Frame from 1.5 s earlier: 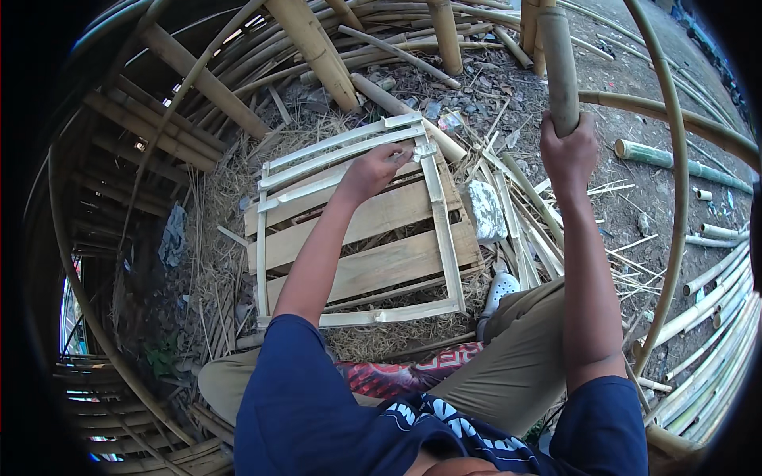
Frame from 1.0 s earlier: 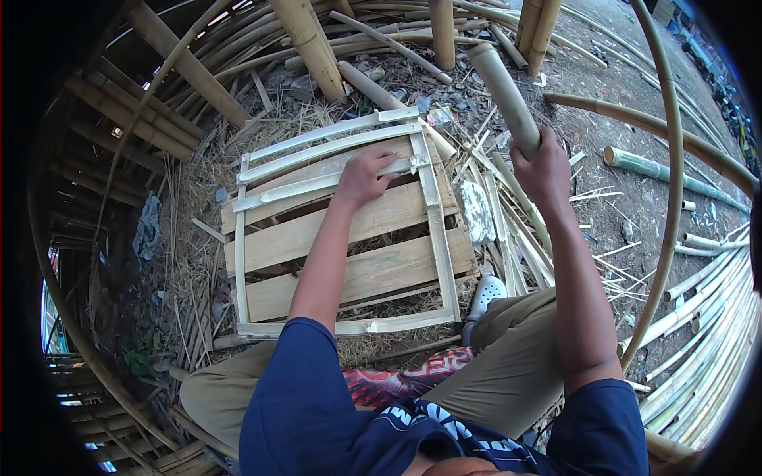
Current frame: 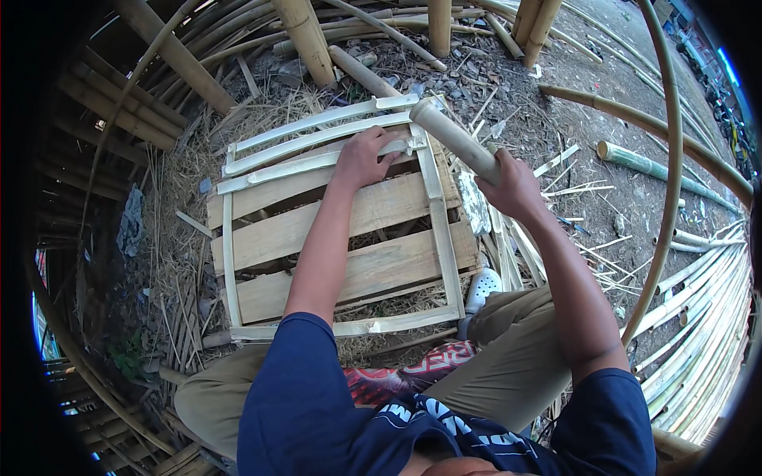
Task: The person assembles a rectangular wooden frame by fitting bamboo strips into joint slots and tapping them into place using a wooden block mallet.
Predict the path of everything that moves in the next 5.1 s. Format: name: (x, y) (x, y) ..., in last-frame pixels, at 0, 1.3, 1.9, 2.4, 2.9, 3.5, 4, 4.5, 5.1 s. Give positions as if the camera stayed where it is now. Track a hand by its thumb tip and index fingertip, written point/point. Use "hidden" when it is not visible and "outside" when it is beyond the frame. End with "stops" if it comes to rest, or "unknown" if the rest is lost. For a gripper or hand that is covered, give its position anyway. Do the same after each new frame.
short thick bamboo mallet: (456, 140) (462, 141) (463, 141) (458, 146) (475, 153) (479, 154) (474, 128) (459, 108) (457, 101)
pale split bamboo strip: (317, 162) (320, 164) (317, 167) (319, 164) (316, 165) (322, 163) (327, 156) (324, 159) (336, 160)
left hand: (397, 154)/(398, 137) (408, 153)/(407, 137) (399, 153)/(400, 139) (402, 148)/(406, 131) (399, 150)/(406, 134) (397, 141)/(401, 125) (396, 117)/(389, 88) (401, 122)/(389, 84) (416, 152)/(412, 138)
right hand: (482, 180)/(498, 169) (482, 181)/(498, 164) (483, 181)/(498, 165) (484, 185)/(497, 166) (504, 192)/(514, 175) (504, 191)/(515, 176) (505, 169)/(513, 152) (467, 149)/(478, 138) (464, 140)/(472, 131)

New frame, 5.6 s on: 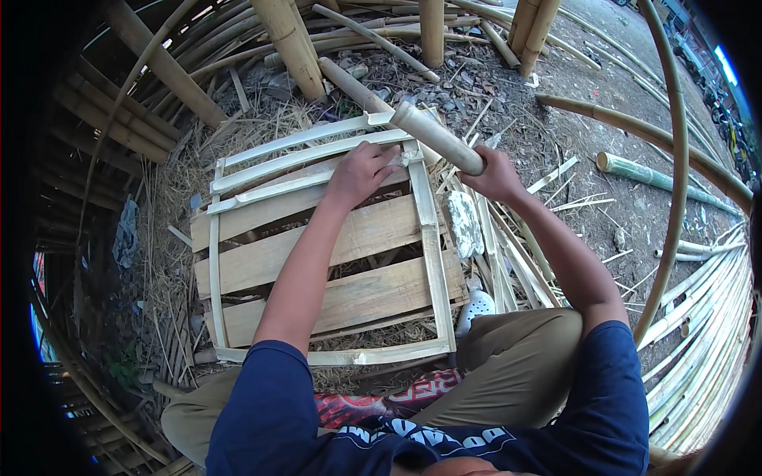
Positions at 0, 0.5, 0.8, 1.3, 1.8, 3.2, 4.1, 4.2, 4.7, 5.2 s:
short thick bamboo mallet: (438, 138) (438, 142) (440, 140) (440, 144) (445, 142) (443, 159) (447, 154) (446, 158) (520, 96) (484, 108)
left hand: (395, 169)/(393, 154) (393, 170)/(391, 157) (387, 172)/(385, 160) (385, 174)/(383, 164) (387, 172)/(386, 163) (383, 173)/(382, 164) (382, 172)/(383, 167) stops
right hand: (463, 176)/(469, 161) (462, 180)/(468, 163) (463, 177)/(469, 161) (464, 181)/(471, 167) (468, 178)/(475, 168) (474, 187)/(477, 166) (479, 183)/(485, 162) (478, 186)/(484, 164) (493, 138)/(509, 131) (481, 150)/(498, 139)

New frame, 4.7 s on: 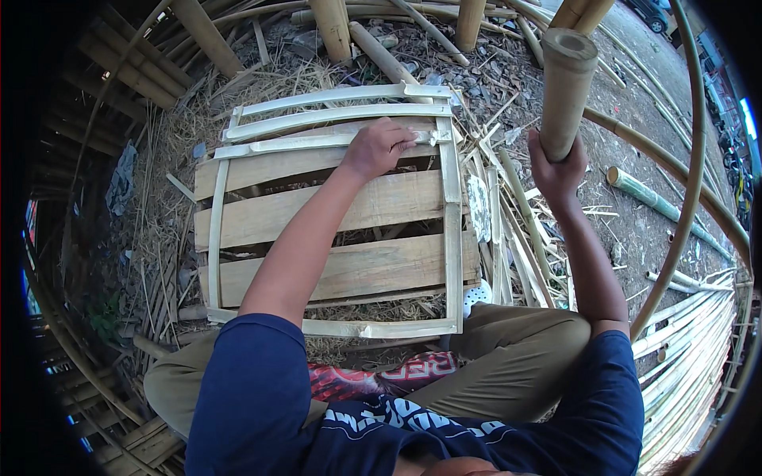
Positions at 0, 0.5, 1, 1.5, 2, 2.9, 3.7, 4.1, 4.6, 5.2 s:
short thick bamboo mallet: (563, 98) (525, 101) (488, 123) (487, 128) (479, 137) (511, 110) (490, 150) (483, 148) (495, 134) (482, 153)
right hand: (530, 131)/(546, 128) (516, 141)/(533, 133) (503, 162)/(514, 142) (500, 166)/(513, 144) (504, 175)/(513, 157) (522, 161)/(535, 146) (506, 167)/(517, 150) (511, 176)/(521, 157) (514, 171)/(525, 155) (514, 174)/(522, 160)

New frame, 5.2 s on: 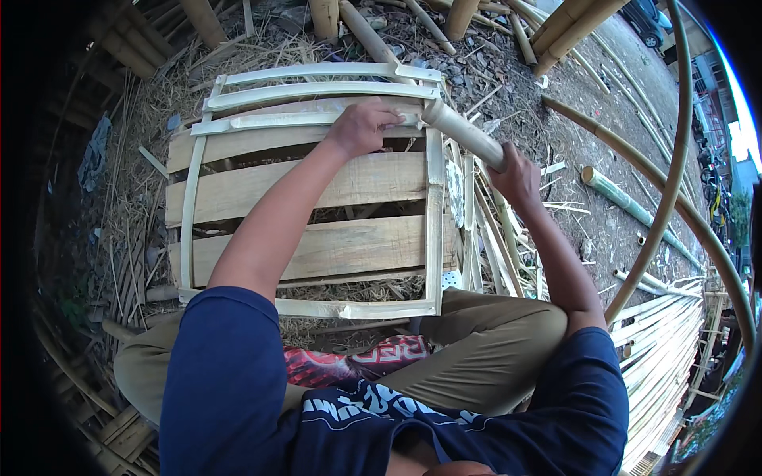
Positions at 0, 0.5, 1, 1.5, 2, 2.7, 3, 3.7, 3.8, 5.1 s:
short thick bamboo mallet: (464, 134) (484, 139) (474, 115) (467, 143) (461, 128) (499, 90) (523, 65) (448, 122) (447, 118) (452, 116)
pale split bamboo strip: (311, 119) (312, 112) (313, 110) (313, 113) (316, 110) (314, 112) (301, 106) (306, 107) stops
left hand: (391, 121)/(404, 117) (390, 118)/(404, 114) (390, 116)/(403, 113) (387, 118)/(404, 114) (388, 118)/(403, 114) (383, 120)/(400, 111) (370, 111)/(390, 97) (359, 134)/(365, 100) (359, 136)/(365, 102) (359, 138)/(370, 105)
right hand: (496, 157)/(504, 145) (501, 152)/(515, 140) (507, 144)/(513, 135) (500, 147)/(513, 136) (498, 143)/(504, 132) (510, 130)/(527, 122) (516, 111)/(531, 110) (479, 147)/(493, 130) (476, 149)/(486, 132) (486, 143)/(495, 135)

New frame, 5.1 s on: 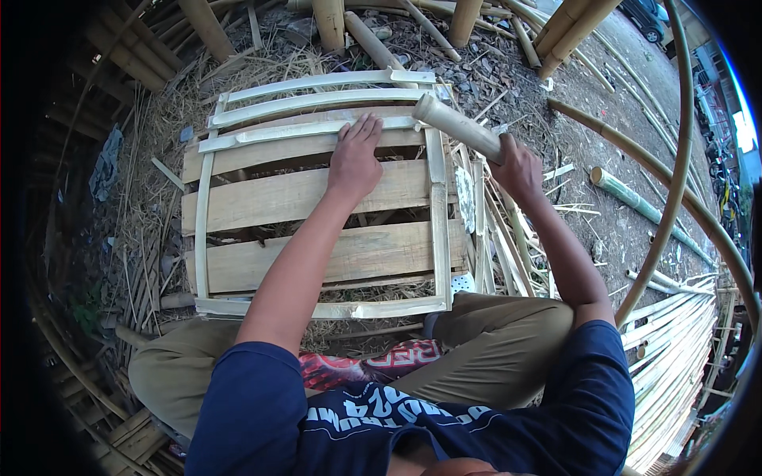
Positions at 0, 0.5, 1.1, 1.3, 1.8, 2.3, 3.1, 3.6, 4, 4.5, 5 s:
short thick bamboo mallet: (460, 129) (475, 120) (465, 130) (467, 130) (481, 123) (466, 129) (493, 106) (499, 96) (471, 126) (473, 131) (542, 95)
right hand: (493, 154)/(502, 146) (498, 151)/(510, 140) (496, 169)/(506, 156) (494, 172)/(504, 158) (501, 172)/(511, 160) (490, 170)/(502, 157) (504, 162)/(515, 148) (501, 163)/(515, 149) (500, 171)/(511, 157) (502, 167)/(515, 157) (541, 162)/(554, 146)

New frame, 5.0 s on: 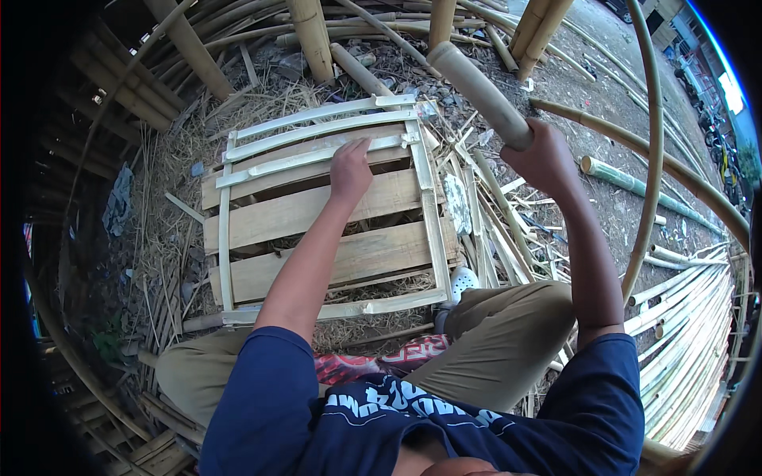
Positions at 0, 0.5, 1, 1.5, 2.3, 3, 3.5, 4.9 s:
short thick bamboo mallet: (481, 96) (465, 155) (357, 219) (360, 242) (360, 242) (360, 242) (351, 252) (313, 267)
rectangular bamboo strip frame: (330, 211) (330, 211) (330, 211) (330, 211) (328, 213) (335, 212) (334, 207) (297, 189)
pale split bamboo strip: (314, 157) (313, 151) (308, 153) (308, 153) (312, 153) (312, 145) (314, 140) (261, 109)
left hand: (366, 158)/(373, 137) (353, 165)/(358, 145) (276, 300)/(270, 260) (297, 319)/(305, 266) (311, 327)/(328, 299) (319, 329)/(327, 298) (338, 245)/(357, 228) (216, 232)/(205, 222)
right hand: (505, 153)/(517, 138) (461, 203)/(476, 198) (381, 234)/(402, 220) (396, 157)/(392, 132) (425, 194)/(447, 196) (428, 159)/(426, 167) (437, 151)/(430, 160) (425, 130)/(412, 148)

